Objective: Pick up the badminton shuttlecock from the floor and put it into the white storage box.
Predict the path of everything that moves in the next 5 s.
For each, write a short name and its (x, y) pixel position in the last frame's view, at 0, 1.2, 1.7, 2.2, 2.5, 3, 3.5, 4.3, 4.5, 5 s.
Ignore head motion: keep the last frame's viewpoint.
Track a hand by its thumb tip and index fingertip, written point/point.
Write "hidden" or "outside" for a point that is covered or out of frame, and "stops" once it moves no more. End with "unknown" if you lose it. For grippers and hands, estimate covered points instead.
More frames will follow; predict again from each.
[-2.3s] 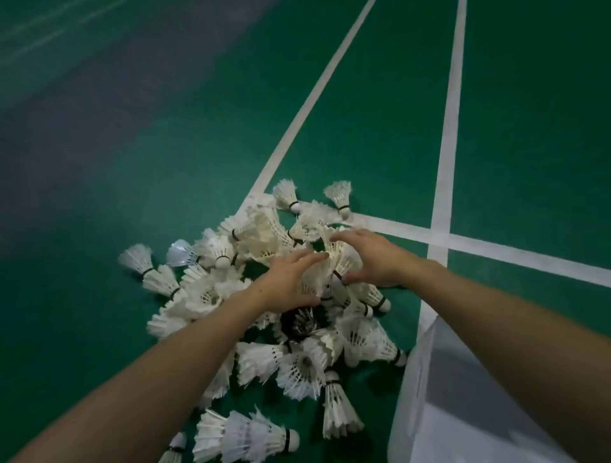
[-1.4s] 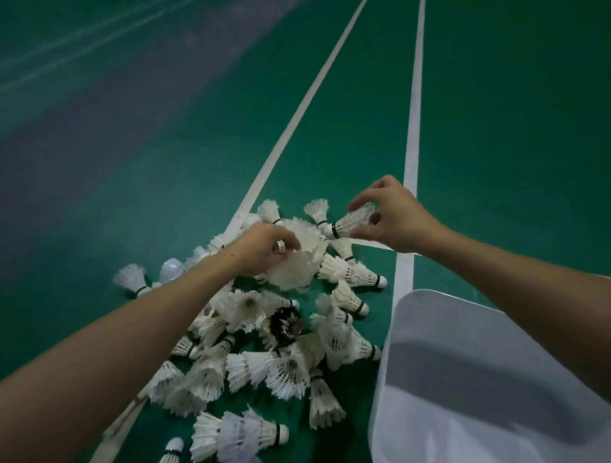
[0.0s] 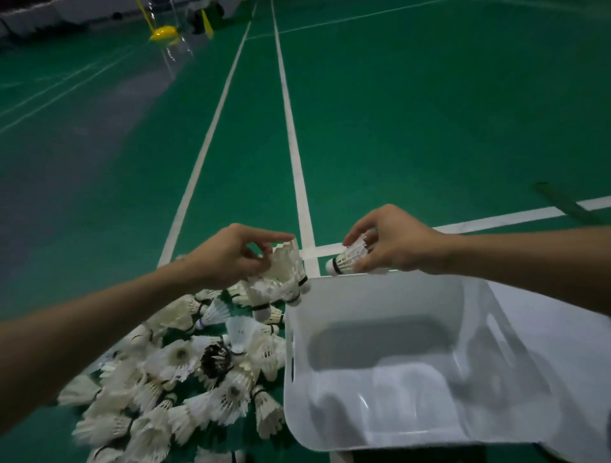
white feather shuttlecock: (348, 259) (330, 343) (329, 334) (328, 324) stops
bunch of white shuttlecocks: (275, 277) (278, 305) (282, 302) (283, 297) (287, 307) (291, 310) (292, 311) (295, 306) (297, 303) (312, 303)
cream feather shuttlecock: (294, 265) (287, 290) (292, 290) (293, 285) (306, 292) (343, 297) (382, 329) (346, 333) (347, 333) (340, 321)
left hand: (269, 262)/(296, 232) (266, 300)/(281, 266) (275, 300)/(288, 266) (272, 297)/(288, 262) (282, 302)/(303, 269) (289, 302)/(304, 285) (287, 302)/(300, 292) (290, 298)/(302, 286) (292, 295)/(303, 283) (316, 291)/(326, 280)
right hand: (353, 270)/(343, 248) (337, 362)/(335, 328) (337, 352)/(332, 316) (322, 296)/(328, 280) (300, 303)/(289, 263) (347, 310)/(326, 276) (383, 337)/(385, 317) (353, 352)/(349, 318) (353, 352)/(350, 315) (330, 315)/(324, 266)

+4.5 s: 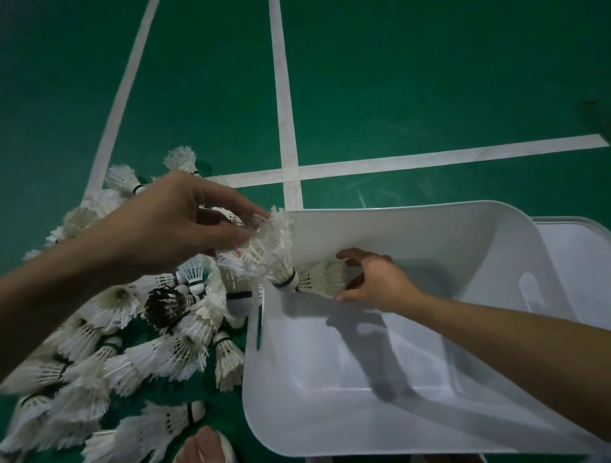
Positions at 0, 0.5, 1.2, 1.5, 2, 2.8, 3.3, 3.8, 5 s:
bunch of white shuttlecocks: (260, 254) (285, 255) (270, 257) (277, 264) (285, 266) (298, 263) (334, 272) (381, 282) (361, 276)
frayed white shuttlecock: hidden (307, 238) (371, 249) (388, 281) (379, 285) (347, 278) hidden hidden hidden
left hand: (253, 239)/(273, 220) (293, 233)/(310, 219) (281, 256)/(297, 214) (279, 251)/(302, 218) (288, 253)/(310, 228) (299, 251)/(321, 227) (328, 273)/(354, 261) (382, 279)/(389, 248) (338, 296)/(349, 260)
right hand: (336, 300)/(335, 254) (314, 277)/(308, 195) (356, 279)/(354, 205) (374, 290)/(361, 243) (375, 296)/(388, 268) (351, 300)/(346, 263) (354, 298)/(357, 248) (368, 310)/(365, 253) (369, 291)/(364, 258)

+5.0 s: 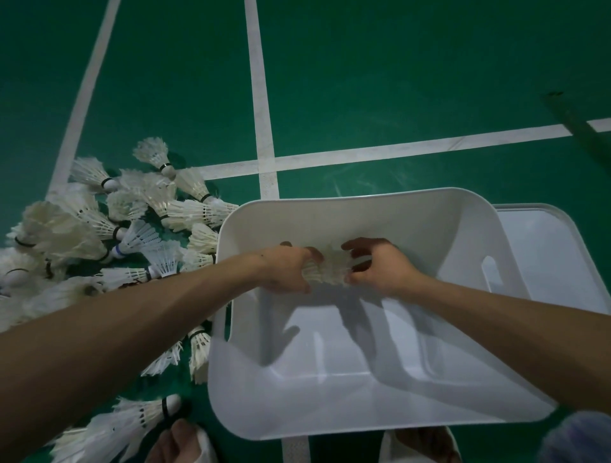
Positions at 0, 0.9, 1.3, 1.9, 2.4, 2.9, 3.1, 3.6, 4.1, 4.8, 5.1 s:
cream feather shuttlecock: hidden hidden hidden (198, 242) (201, 239) (206, 227) (204, 217) (199, 150) (376, 134) (405, 251) (382, 265)
white feather shuttlecock: hidden hidden hidden (186, 261) (186, 261) (186, 261) (191, 260) (159, 188) (247, 138) (321, 309) (312, 305)
bright white shuttlecock: hidden hidden hidden hidden hidden (175, 272) (178, 273) (155, 214) (231, 187) (279, 310) (274, 304)
left hand: (313, 286)/(325, 251) (310, 276)/(308, 243) (311, 262)/(315, 236) (159, 237)/(161, 218) (190, 257)/(178, 235) (175, 244)/(191, 230) (185, 247)/(198, 246) (163, 195)/(156, 180) (256, 163)/(244, 131) (309, 301)/(350, 256) (297, 293)/(338, 252)
right hand: (345, 280)/(340, 248) (345, 282)/(343, 244) (350, 268)/(360, 239) (178, 214)/(181, 185) (200, 247)/(175, 231) (208, 230)/(188, 212) (205, 214)/(179, 206) (213, 163)/(199, 134) (378, 162)/(387, 109) (413, 263)/(408, 232) (391, 272)/(388, 247)

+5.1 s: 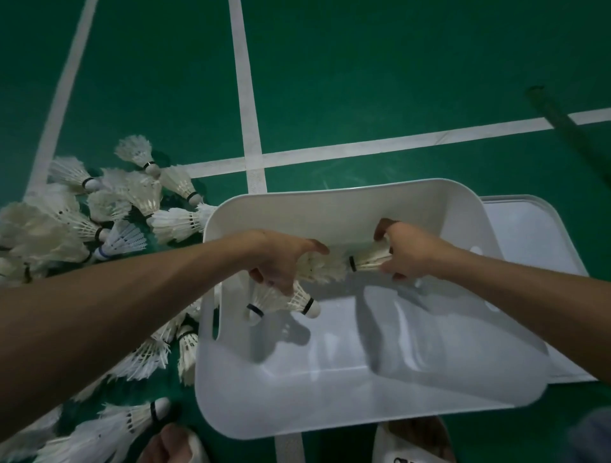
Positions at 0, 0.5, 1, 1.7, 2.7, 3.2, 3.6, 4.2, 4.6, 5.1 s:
cream feather shuttlecock: (372, 259) (347, 261) (347, 263) hidden hidden hidden hidden hidden hidden hidden
white feather shuttlecock: (302, 301) (303, 293) (324, 296) (383, 254) (370, 256) (363, 250) (363, 251) hidden hidden hidden
bright white shuttlecock: (264, 302) (264, 298) (280, 308) (306, 306) (302, 300) (298, 298) (302, 293) (345, 290) (374, 282) (399, 262)
left hand: (287, 290)/(328, 247) (289, 290)/(323, 240) (312, 293)/(338, 238) (321, 291)/(357, 237) (308, 291)/(353, 250) (301, 291)/(345, 246) (306, 297)/(345, 241) (340, 290)/(372, 262) (371, 279)/(371, 237) (330, 259)/(381, 252)
right hand: (381, 265)/(378, 241) (358, 275)/(346, 247) (361, 274)/(362, 237) (383, 252)/(386, 244) (365, 275)/(360, 238) (362, 269)/(357, 235) (365, 265)/(369, 232) (372, 272)/(382, 229) (365, 294)/(365, 240) (385, 265)/(386, 230)

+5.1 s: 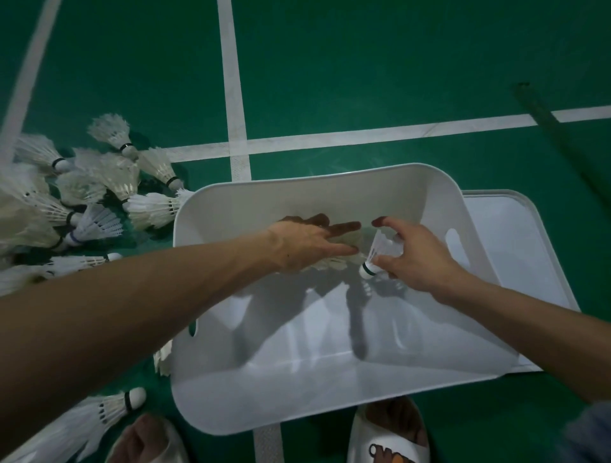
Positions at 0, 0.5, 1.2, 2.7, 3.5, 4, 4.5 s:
bright white shuttlecock: (381, 254) (384, 240) (360, 244) (363, 245) (326, 248) hidden hidden
white feather shuttlecock: hidden hidden hidden hidden (164, 203) (188, 205) (189, 190)
nested cream shuttlecocks: (150, 210) (150, 210) (150, 210) (150, 210) (150, 210) (156, 207) (134, 202)
left hand: (312, 249)/(364, 244) (311, 249)/(347, 249) (302, 254)/(352, 239) (293, 300)/(314, 252) (124, 211)/(113, 186) (159, 214)/(153, 190) (126, 201)/(131, 180)
right hand: (367, 257)/(370, 221) (375, 249)/(391, 218) (352, 255)/(351, 246) (349, 260)/(375, 214) (150, 193)/(154, 165) (187, 219)/(155, 183) (191, 204)/(162, 168)

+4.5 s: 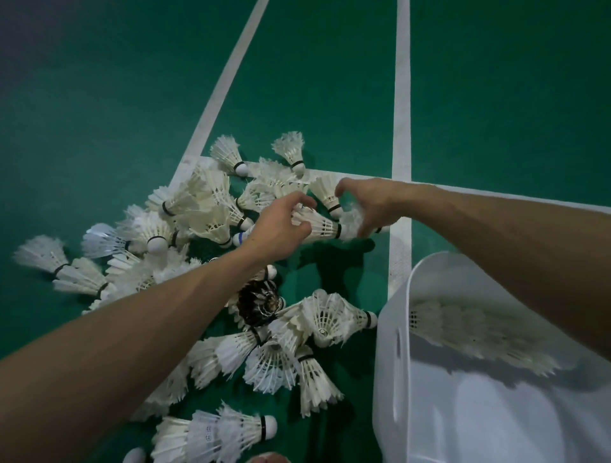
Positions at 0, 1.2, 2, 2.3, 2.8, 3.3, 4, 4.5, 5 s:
white feather shuttlecock: (358, 222) outside outside outside outside (579, 357) (560, 345) (583, 363) outside
nested cream shuttlecocks: (315, 224) (465, 392) (462, 363) (453, 363) (452, 355) (466, 367) (397, 352) (472, 372) (485, 333)
left hand: (307, 221)/(315, 201) (524, 400)/(602, 360) (511, 361)/(598, 337) (505, 364)/(572, 343) (502, 365)/(572, 350) (526, 367)/(590, 328) (432, 349)/(503, 330) (492, 357)/(543, 312) (504, 324)/(518, 299)
right hand: (359, 238)/(336, 194) outside (605, 381)/outside outside (603, 348)/outside (567, 342)/(564, 336) (536, 351)/(558, 334) (558, 376)/(591, 314) (491, 414)/(504, 319)

